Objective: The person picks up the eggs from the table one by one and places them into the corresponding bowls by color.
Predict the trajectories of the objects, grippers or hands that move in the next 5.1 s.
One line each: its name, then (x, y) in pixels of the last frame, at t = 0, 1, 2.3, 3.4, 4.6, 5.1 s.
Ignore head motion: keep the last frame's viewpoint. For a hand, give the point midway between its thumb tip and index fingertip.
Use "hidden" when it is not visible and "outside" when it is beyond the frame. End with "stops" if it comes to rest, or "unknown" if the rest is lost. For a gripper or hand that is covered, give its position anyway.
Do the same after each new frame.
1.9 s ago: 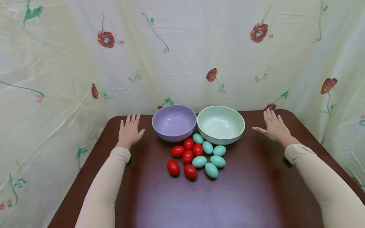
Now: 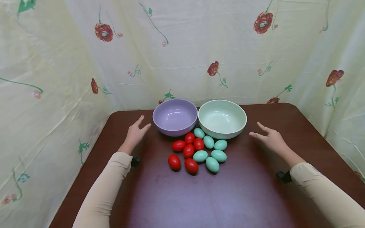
left hand: (145, 119) (151, 119) (154, 120) stops
right hand: (254, 127) (242, 139) (230, 148) (226, 150) (221, 154) (220, 156)

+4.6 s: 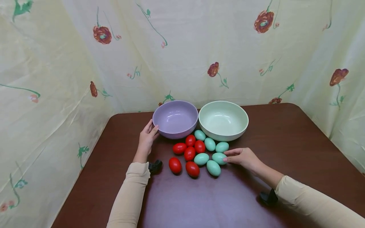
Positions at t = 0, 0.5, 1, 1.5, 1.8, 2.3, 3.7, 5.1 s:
mint green egg: (220, 158) (219, 159) (219, 159) (218, 159) (218, 158) (219, 158) (215, 155) (209, 145)
right hand: (223, 157) (221, 159) (220, 159) (219, 159) (219, 158) (219, 158) (217, 154) (210, 144)

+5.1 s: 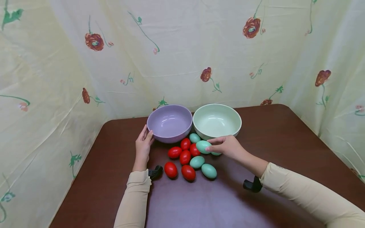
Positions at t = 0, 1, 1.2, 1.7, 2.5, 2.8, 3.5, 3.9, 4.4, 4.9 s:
mint green egg: (204, 147) (192, 129) (189, 127) (182, 122) (167, 121) (165, 122) (161, 124) (161, 127) (162, 130) (162, 132)
right hand: (205, 146) (193, 128) (190, 126) (181, 121) (167, 120) (164, 121) (160, 124) (160, 127) (160, 130) (160, 132)

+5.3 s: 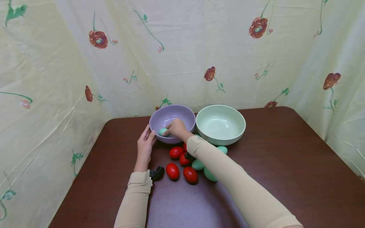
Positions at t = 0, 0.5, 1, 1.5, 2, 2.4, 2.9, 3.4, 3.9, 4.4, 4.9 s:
mint green egg: (165, 132) (165, 131) (166, 131) (168, 131) (168, 131) (166, 131) (172, 127) stops
right hand: (162, 133) (163, 133) (163, 133) (164, 133) (164, 134) (164, 133) (164, 129) (175, 126) (192, 133) (205, 145) (213, 158)

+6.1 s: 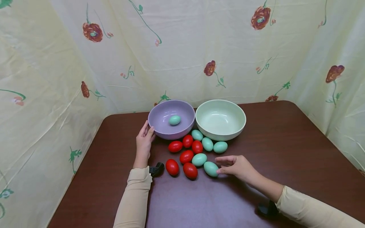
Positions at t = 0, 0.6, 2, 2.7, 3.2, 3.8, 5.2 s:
mint green egg: (212, 169) (211, 169) (213, 167) (212, 162) (213, 163) (203, 150) (179, 120)
right hand: (215, 167) (212, 169) (211, 167) (211, 162) (212, 161) (202, 150) (176, 118)

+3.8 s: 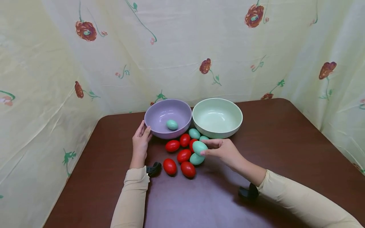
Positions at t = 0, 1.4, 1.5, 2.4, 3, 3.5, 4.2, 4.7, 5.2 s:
mint green egg: (200, 148) (176, 118) (174, 118) (163, 121) (164, 124) (165, 126) stops
right hand: (199, 148) (172, 116) (171, 116) (160, 120) (161, 124) (162, 126) stops

